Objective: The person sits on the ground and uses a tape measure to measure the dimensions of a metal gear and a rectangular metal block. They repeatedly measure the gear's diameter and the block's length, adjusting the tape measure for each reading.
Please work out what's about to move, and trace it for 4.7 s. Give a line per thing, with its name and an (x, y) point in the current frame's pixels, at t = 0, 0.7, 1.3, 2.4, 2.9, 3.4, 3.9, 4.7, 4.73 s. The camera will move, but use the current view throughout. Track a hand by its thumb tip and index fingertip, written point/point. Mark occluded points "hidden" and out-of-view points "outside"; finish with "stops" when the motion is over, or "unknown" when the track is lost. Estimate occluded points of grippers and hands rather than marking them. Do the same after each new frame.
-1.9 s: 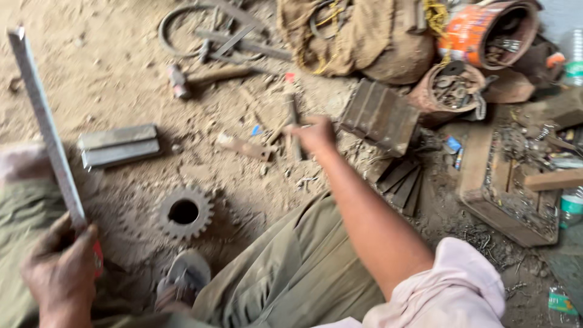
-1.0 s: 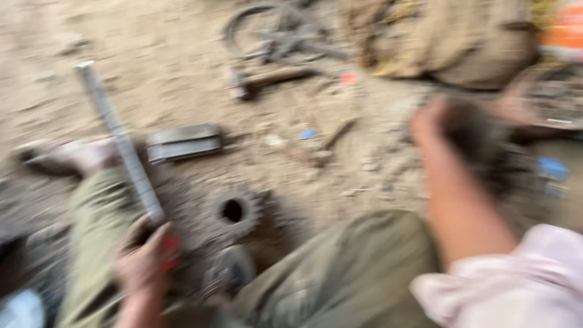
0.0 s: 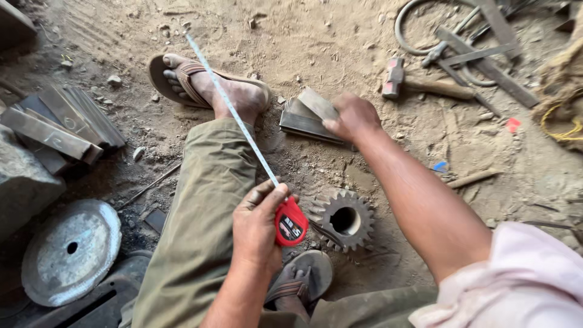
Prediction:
red tape measure: (290, 223) outside outside (359, 299) (319, 199) (322, 222) (319, 225) (321, 219) (321, 220)
flat steel bar: (319, 106) (366, 210) (330, 199) (330, 199) (339, 196) (331, 192) (333, 210) stops
left hand: (282, 189)/(281, 182) (310, 313)/(314, 274) outside (352, 312)/(353, 300) (314, 211)/(313, 198) (311, 227)/(320, 215) (304, 228)/(321, 219) stops
right hand: (328, 130)/(334, 120) (398, 243)/(405, 249) outside (482, 220)/(476, 225) (348, 240)/(362, 223) (332, 230)/(344, 216) (349, 246)/(362, 231) (360, 229)/(356, 226) (359, 229)/(356, 226)

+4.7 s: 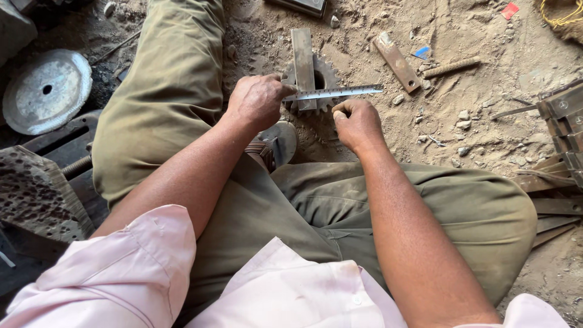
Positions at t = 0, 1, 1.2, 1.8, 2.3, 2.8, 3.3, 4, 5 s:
right hand: (336, 115)/(334, 113) (328, 105)/(331, 102) (329, 103)/(333, 101) (330, 103)/(334, 100) (331, 102)/(336, 99) stops

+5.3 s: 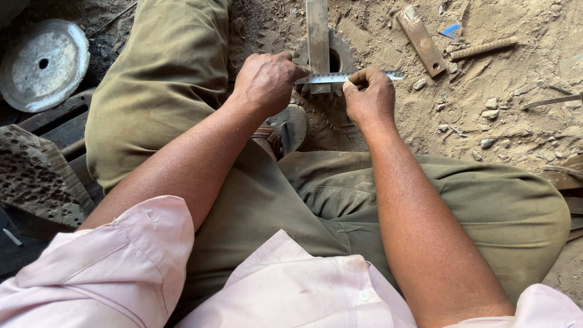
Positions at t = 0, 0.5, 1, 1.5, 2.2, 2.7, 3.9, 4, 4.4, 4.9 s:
right hand: (344, 86)/(350, 83) (345, 86)/(351, 83) (346, 86)/(350, 83) (347, 85)/(352, 82) (328, 94)/(330, 80) (357, 80)/(359, 83) (368, 79)/(380, 64) (369, 79)/(380, 64) (365, 79)/(372, 67) (361, 83)/(364, 71)

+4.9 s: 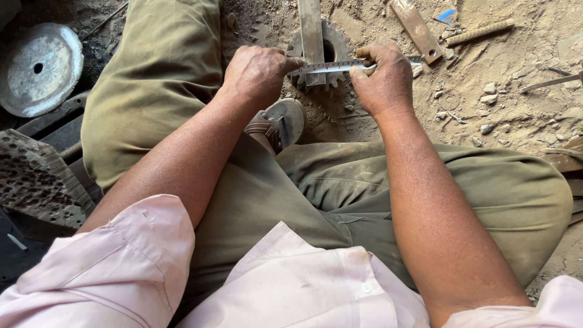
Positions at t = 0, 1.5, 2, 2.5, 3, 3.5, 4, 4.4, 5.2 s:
right hand: (355, 71)/(358, 59) (354, 70)/(358, 59) (355, 69)/(358, 57) (356, 66)/(358, 58) (357, 67)/(358, 59) (356, 66)/(358, 58) (343, 75)/(339, 68) (320, 81)/(321, 78) (318, 79)/(320, 80)

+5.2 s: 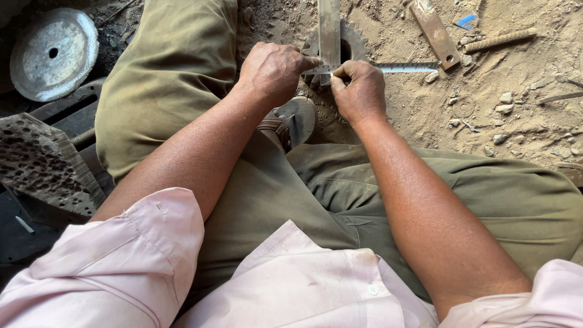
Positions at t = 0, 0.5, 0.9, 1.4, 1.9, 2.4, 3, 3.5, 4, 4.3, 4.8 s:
red tape measure: (315, 70) (315, 70) (303, 39) (294, 29) (326, 58) (324, 59) (322, 59) stops
flat steel bar: (330, 39) (330, 39) (330, 39) (325, 63) (320, 70) stops
small white chalk piece: (331, 75) hidden hidden hidden hidden hidden (410, 59) (385, 65) (353, 66) stops
left hand: (285, 70)/(320, 61) (284, 70)/(319, 61) (278, 47)/(309, 23) (282, 40)/(293, 20) (294, 60)/(313, 57) (295, 59)/(309, 58) (294, 54)/(308, 56) (295, 53)/(307, 55) stops
right hand: (333, 79)/(335, 80) (334, 82)/(333, 83) (352, 72)/(352, 72) (342, 88)/(346, 69) (382, 88)/(397, 76) (403, 67)/(397, 66) (405, 70)/(404, 58) (386, 74)/(385, 65) (356, 73)/(356, 67) (355, 73)/(354, 68) (354, 73)/(353, 71)

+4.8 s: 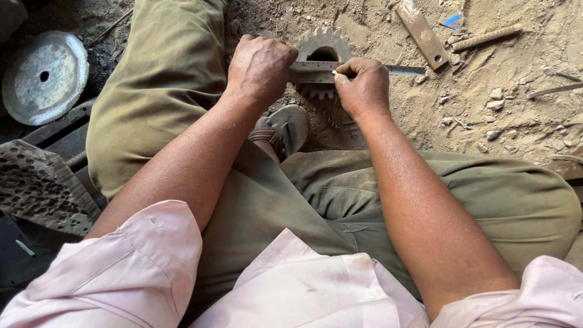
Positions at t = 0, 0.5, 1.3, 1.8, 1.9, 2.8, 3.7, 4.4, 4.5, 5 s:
red tape measure: (301, 66) (302, 65) outside (266, 3) (262, 12) (286, 43) (283, 26) outside outside (307, 66)
flat steel bar: (302, 77) (302, 77) (299, 76) (482, 29) outside outside hidden hidden hidden hidden
flat steel bar: outside outside outside outside outside outside outside outside outside (341, 79)
left hand: (274, 64)/(286, 65) (273, 62)/(286, 64) outside (286, 4)/outside (283, 17)/(277, 9) (296, 35)/(291, 25) outside outside outside (301, 66)/(308, 48)
right hand: (338, 76)/(337, 75) (339, 80)/(336, 79) (306, 95)/(314, 68) (481, 44)/(500, 38) outside outside outside outside outside (345, 80)/(367, 80)

